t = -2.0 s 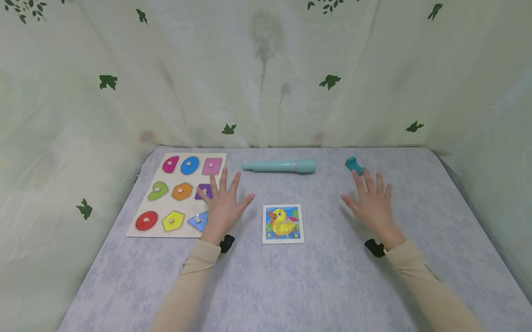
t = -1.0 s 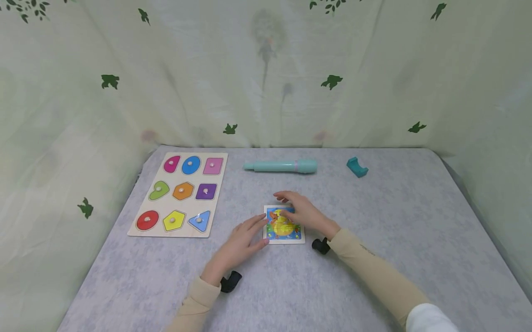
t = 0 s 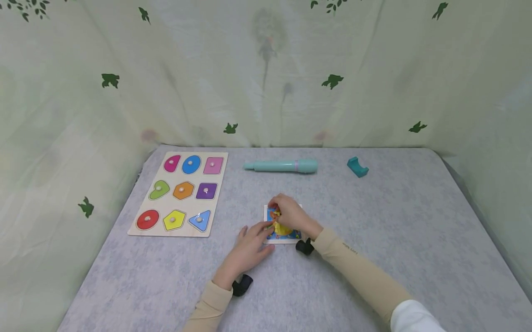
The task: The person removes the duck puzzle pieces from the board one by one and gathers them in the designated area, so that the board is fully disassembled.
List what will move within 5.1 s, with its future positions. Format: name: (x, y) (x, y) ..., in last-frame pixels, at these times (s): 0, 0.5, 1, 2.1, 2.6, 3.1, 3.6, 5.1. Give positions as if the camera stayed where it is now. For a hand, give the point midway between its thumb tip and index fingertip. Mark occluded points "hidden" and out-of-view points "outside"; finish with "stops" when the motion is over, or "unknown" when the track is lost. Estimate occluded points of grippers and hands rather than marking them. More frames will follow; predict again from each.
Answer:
blue puzzle piece with duck beak: (273, 213) (273, 212) (278, 208) (316, 207) stops
duck head puzzle piece: (283, 213) (283, 213) (283, 213) (283, 213) (283, 213) (282, 213) (283, 213) (311, 201)
right hand: (265, 213) (262, 212) (270, 204) (309, 202) (305, 202) (274, 213) (275, 215) (305, 196)

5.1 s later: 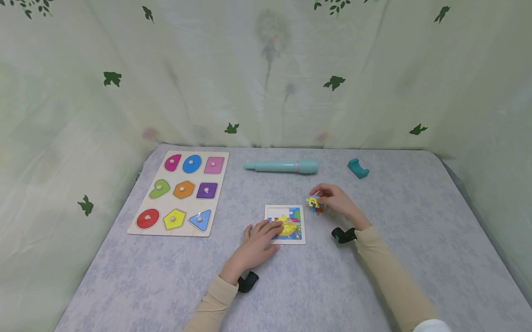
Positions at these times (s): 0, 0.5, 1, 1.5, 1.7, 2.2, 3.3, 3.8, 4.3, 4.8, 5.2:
duck head puzzle piece: (313, 202) (332, 208) stops
blue and green corner puzzle piece: (295, 213) (295, 213) (295, 213) (295, 213) (295, 213) (296, 213) (299, 211) (340, 207) (346, 209) stops
left hand: (273, 236) (273, 236) (274, 236) (278, 235) (281, 235) (284, 236) unknown
right hand: (306, 197) (325, 203) (322, 204) (322, 205) (310, 205) (287, 217) (291, 206) (332, 203) (338, 205) (337, 207) (318, 208)

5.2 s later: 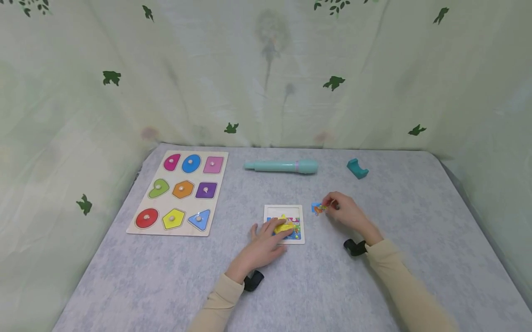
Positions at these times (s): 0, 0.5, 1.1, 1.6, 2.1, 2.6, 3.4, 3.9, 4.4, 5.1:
pink and yellow duck tail puzzle piece: (295, 222) (295, 222) (294, 221) (303, 221) (341, 223) (345, 222) stops
right hand: (317, 208) (288, 223) (288, 221) (296, 217) (333, 218) (337, 219) (329, 216) (284, 220) (278, 220) (279, 217)

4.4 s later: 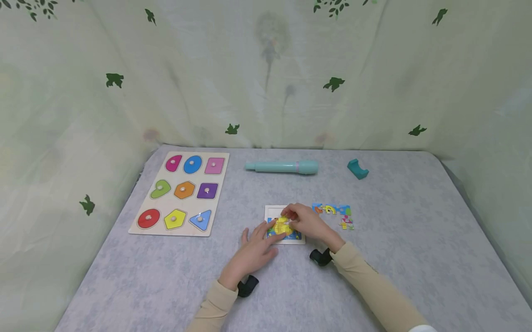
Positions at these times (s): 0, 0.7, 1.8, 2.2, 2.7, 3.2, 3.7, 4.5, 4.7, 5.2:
yellow duck body puzzle piece: (283, 223) (286, 222) (331, 220) stops
blue and yellow duck chest puzzle piece: (273, 222) (273, 222) (273, 222) (273, 222) (273, 222) (273, 224) (273, 223) (307, 218) (312, 219) (317, 220)
right hand: (278, 220) (280, 217) (324, 215) (324, 216) (295, 214) (271, 220) (268, 220) (300, 212) (306, 215) (311, 215)

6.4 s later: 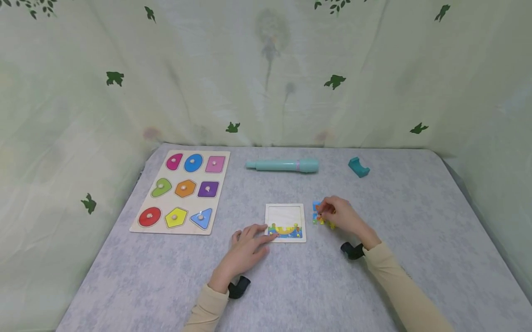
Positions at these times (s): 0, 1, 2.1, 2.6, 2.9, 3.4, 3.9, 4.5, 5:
blue puzzle piece with reeds: (297, 232) (296, 232) (321, 228) (347, 233) stops
left hand: (265, 240) (278, 246) unknown
right hand: (313, 213) (289, 229) (313, 223) (340, 226) (340, 229) (341, 232) (300, 230) (280, 232) (277, 230)

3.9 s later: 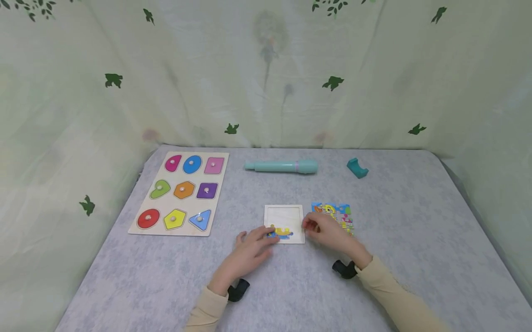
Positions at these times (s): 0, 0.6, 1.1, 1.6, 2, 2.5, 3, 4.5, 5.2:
yellow and blue duck belly puzzle piece: (284, 233) (283, 233) (283, 232) (302, 229) (327, 233) (330, 235) stops
right hand: (299, 231) (278, 233) (276, 231) (295, 225) (319, 229) (323, 233) (316, 230) (269, 227) unknown

